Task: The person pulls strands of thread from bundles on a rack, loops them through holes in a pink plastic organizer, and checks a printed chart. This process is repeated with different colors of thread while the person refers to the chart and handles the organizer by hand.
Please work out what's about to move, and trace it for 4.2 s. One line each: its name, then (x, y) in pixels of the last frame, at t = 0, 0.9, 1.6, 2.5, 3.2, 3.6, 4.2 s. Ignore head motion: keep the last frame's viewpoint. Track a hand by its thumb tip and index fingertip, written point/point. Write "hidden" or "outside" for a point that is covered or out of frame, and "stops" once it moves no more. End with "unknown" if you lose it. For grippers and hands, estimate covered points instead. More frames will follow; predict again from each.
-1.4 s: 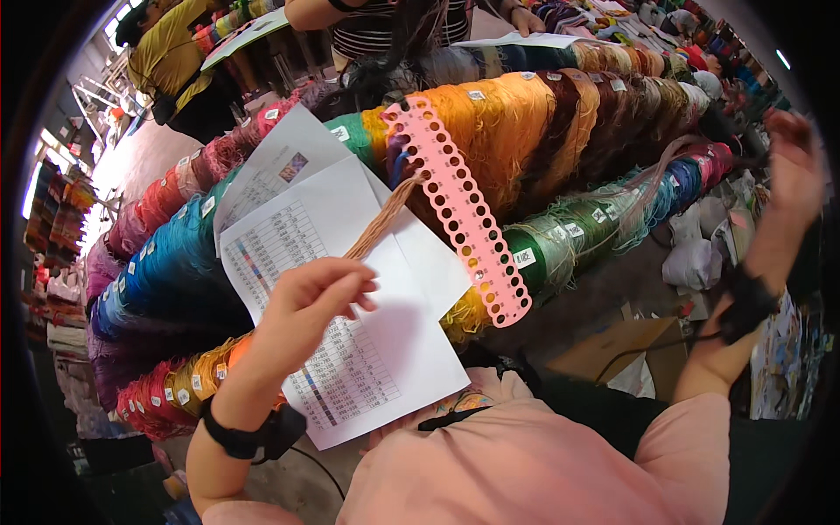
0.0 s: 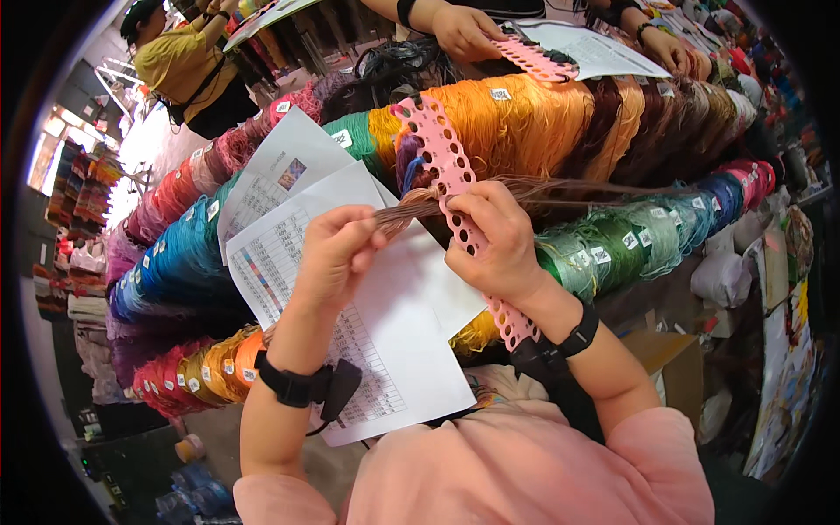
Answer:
pink plastic thread organizer: (465, 220) (465, 222) (460, 232) (441, 247) (279, 268) (226, 255) (270, 231)
printed chart sheets: (357, 286) (357, 286) (357, 286) (326, 286) (186, 327) (201, 340) (204, 333)
bunch of brown thread strands: (518, 192) (512, 211) (324, 293) (316, 313) (279, 362) (252, 289) (254, 248)
left hand: (379, 219)/(384, 217) (424, 253)/(431, 242) (192, 358)/(187, 339) (227, 288)/(242, 278) (154, 382)/(156, 367) (168, 392)/(169, 379) (160, 385)/(162, 370)
right hand: (462, 238)/(458, 205) (455, 242)/(454, 205) (481, 216)/(503, 164) (484, 268)/(491, 255) (306, 253)/(317, 245) (247, 241)/(245, 237) (277, 210)/(264, 192)

